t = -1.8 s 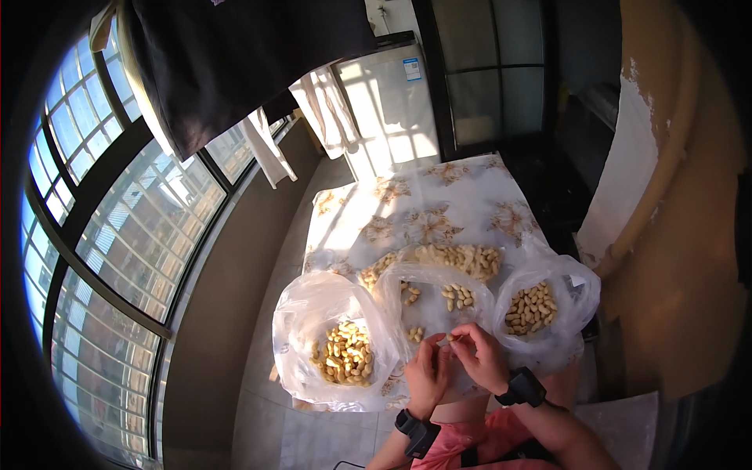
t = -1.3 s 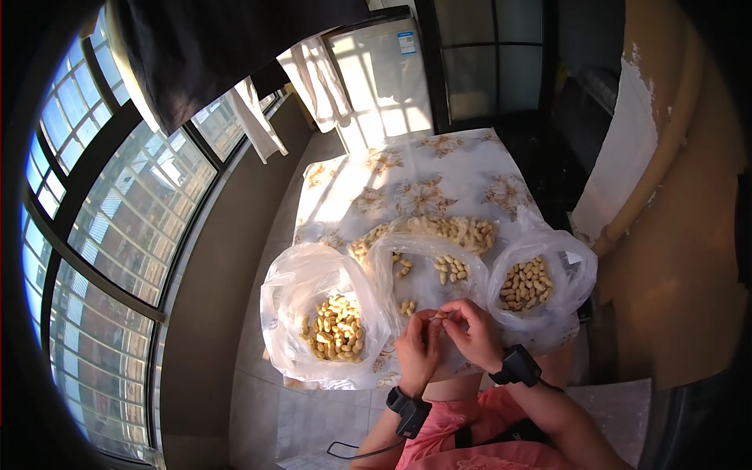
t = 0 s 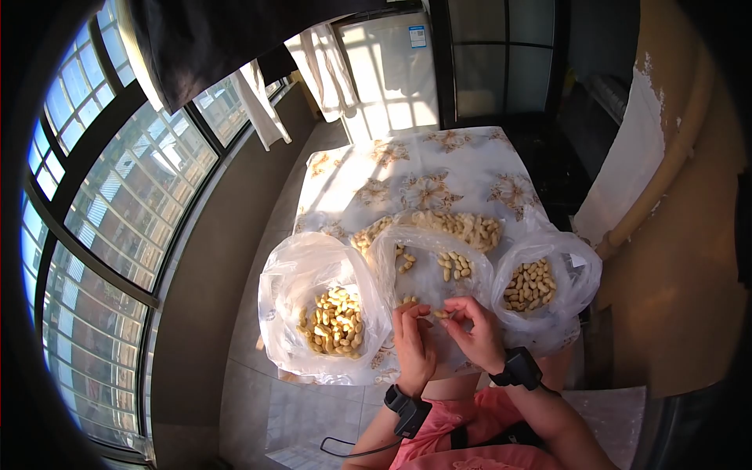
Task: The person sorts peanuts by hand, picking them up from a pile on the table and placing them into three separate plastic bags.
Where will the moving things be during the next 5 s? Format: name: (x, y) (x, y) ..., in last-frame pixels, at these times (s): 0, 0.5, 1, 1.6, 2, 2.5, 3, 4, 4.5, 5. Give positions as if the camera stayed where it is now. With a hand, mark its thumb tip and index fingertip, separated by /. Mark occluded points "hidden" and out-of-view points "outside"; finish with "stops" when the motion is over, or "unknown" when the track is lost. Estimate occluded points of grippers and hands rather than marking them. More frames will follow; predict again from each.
left hand: (424, 327)/(427, 306) (423, 321)/(421, 315) (427, 319)/(428, 315) (426, 318)/(425, 313) (441, 319)/(432, 318) (349, 328)/(336, 329) (431, 321)/(427, 316) stops

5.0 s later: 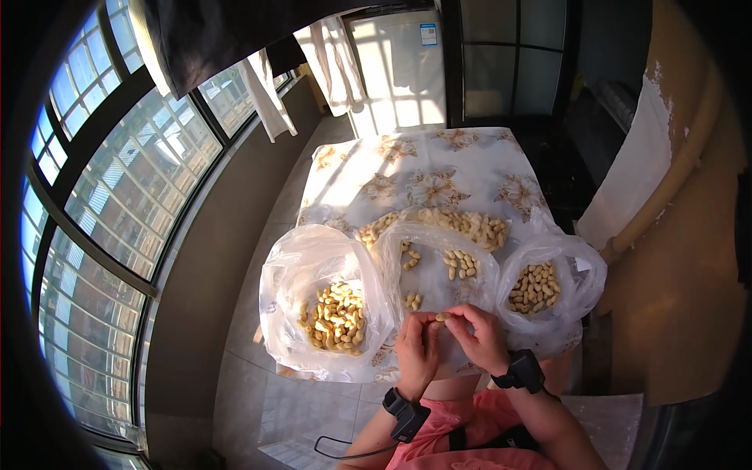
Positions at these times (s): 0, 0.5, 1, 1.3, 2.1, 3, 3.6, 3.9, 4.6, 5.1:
left hand: (436, 320)/(434, 319) (436, 321)/(434, 318) (437, 321)/(433, 319) (438, 322)/(435, 319) (345, 326)/(337, 321) (427, 312)/(424, 283) (469, 280)/(471, 262) (463, 282)/(469, 260) (448, 277)/(447, 271) (448, 295)/(452, 291)
right hand: (447, 320)/(447, 312) (452, 317)/(449, 313) (445, 324)/(447, 313) (448, 326)/(446, 313) (449, 324)/(448, 315) (452, 323)/(449, 314) (459, 314)/(465, 303) (457, 315)/(460, 307) (457, 316)/(459, 313) (463, 309)/(459, 302)

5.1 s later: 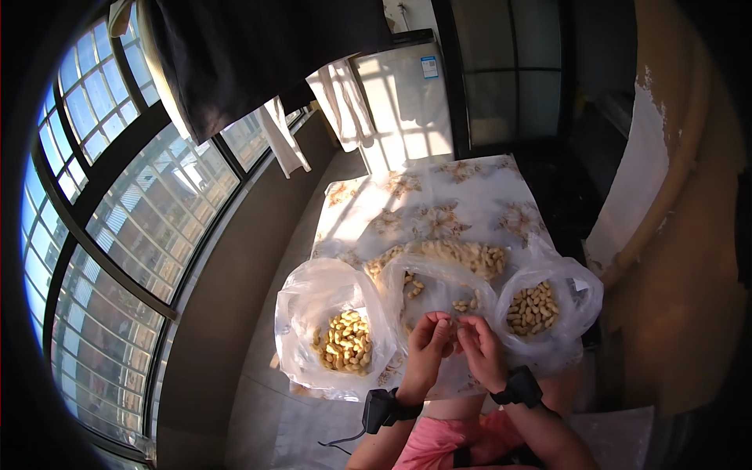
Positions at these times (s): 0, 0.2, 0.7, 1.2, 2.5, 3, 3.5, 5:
peanut in shell: (454, 323) (453, 330) (447, 338) (447, 336) (453, 332) (448, 334) stops
left hand: (445, 319)/(449, 316) (447, 330)/(450, 324) (431, 336)/(432, 333) (436, 337)/(436, 330) (447, 341)/(441, 335) (444, 341)/(440, 328) (445, 341)/(438, 332) (442, 340)/(436, 334)

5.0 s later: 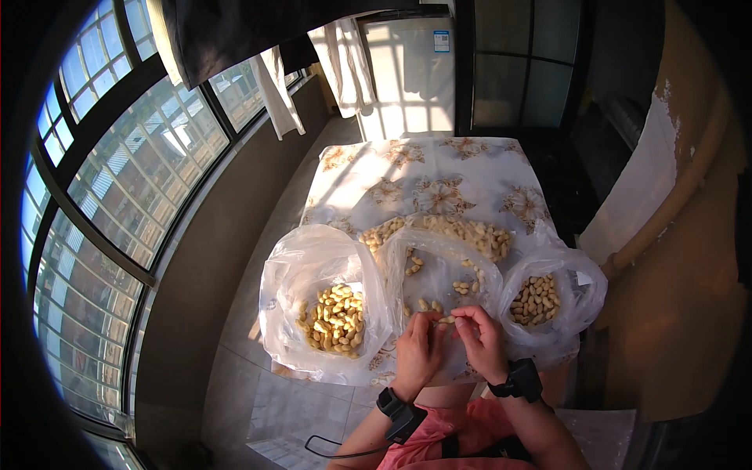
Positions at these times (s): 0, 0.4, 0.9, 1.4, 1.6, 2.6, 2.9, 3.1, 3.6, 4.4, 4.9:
peanut in shell: (447, 320) (429, 329) hidden hidden hidden hidden hidden hidden hidden hidden hidden
peanut in shell: hidden hidden hidden hidden (440, 328) (446, 324) (448, 325) (448, 326) (449, 327) (520, 330) hidden
left hand: (444, 325)/(437, 317) (429, 333)/(420, 326) (372, 339)/(367, 323) (437, 327)/(434, 319) (445, 329)/(435, 322) (439, 326)/(439, 327) (442, 326)/(440, 325) (442, 326)/(440, 326) (448, 328)/(441, 323) (516, 337)/(509, 314) (446, 313)/(435, 300)
right hand: (457, 320)/(455, 314) (456, 320)/(455, 314) (455, 324)/(456, 316) (455, 324)/(454, 316) (454, 326)/(452, 317) (446, 331)/(449, 319) (448, 330)/(452, 320) (448, 330)/(452, 321) (450, 331)/(450, 320) (447, 350)/(449, 320) (450, 330)/(452, 319)

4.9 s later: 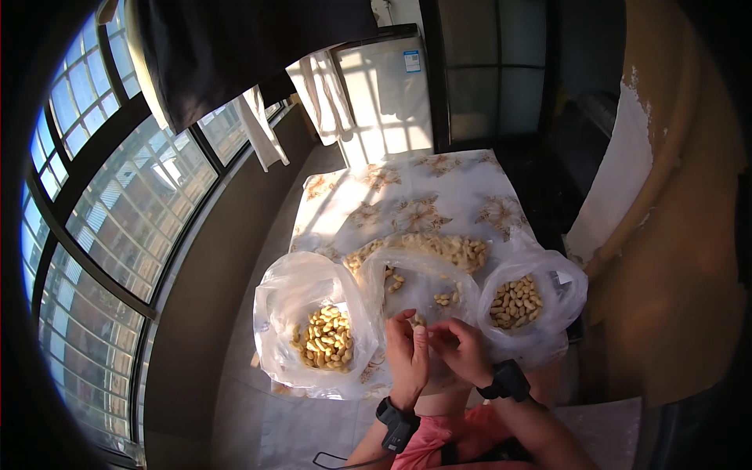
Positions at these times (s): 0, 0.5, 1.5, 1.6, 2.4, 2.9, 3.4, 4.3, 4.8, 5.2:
left hand: (424, 323)/(414, 313) (437, 333)/(420, 316) (430, 341)/(420, 334) (430, 341)/(420, 334) (423, 337)/(418, 329) (423, 336)/(420, 330) (418, 334)/(416, 333) stops

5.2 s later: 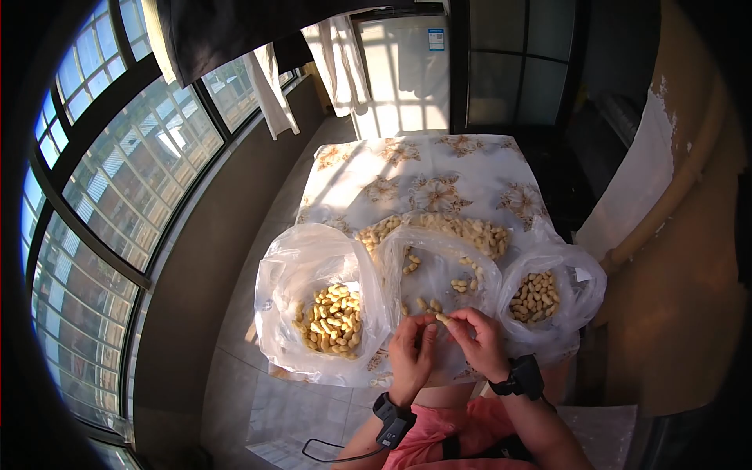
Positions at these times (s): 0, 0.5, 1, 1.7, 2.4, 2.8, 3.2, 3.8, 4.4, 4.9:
left hand: (433, 324)/(431, 319) (435, 326)/(435, 318) (429, 329)/(427, 326) (388, 334)/(406, 320) (431, 327)/(437, 307) (446, 336)/(441, 325) (437, 332)/(431, 326) stops

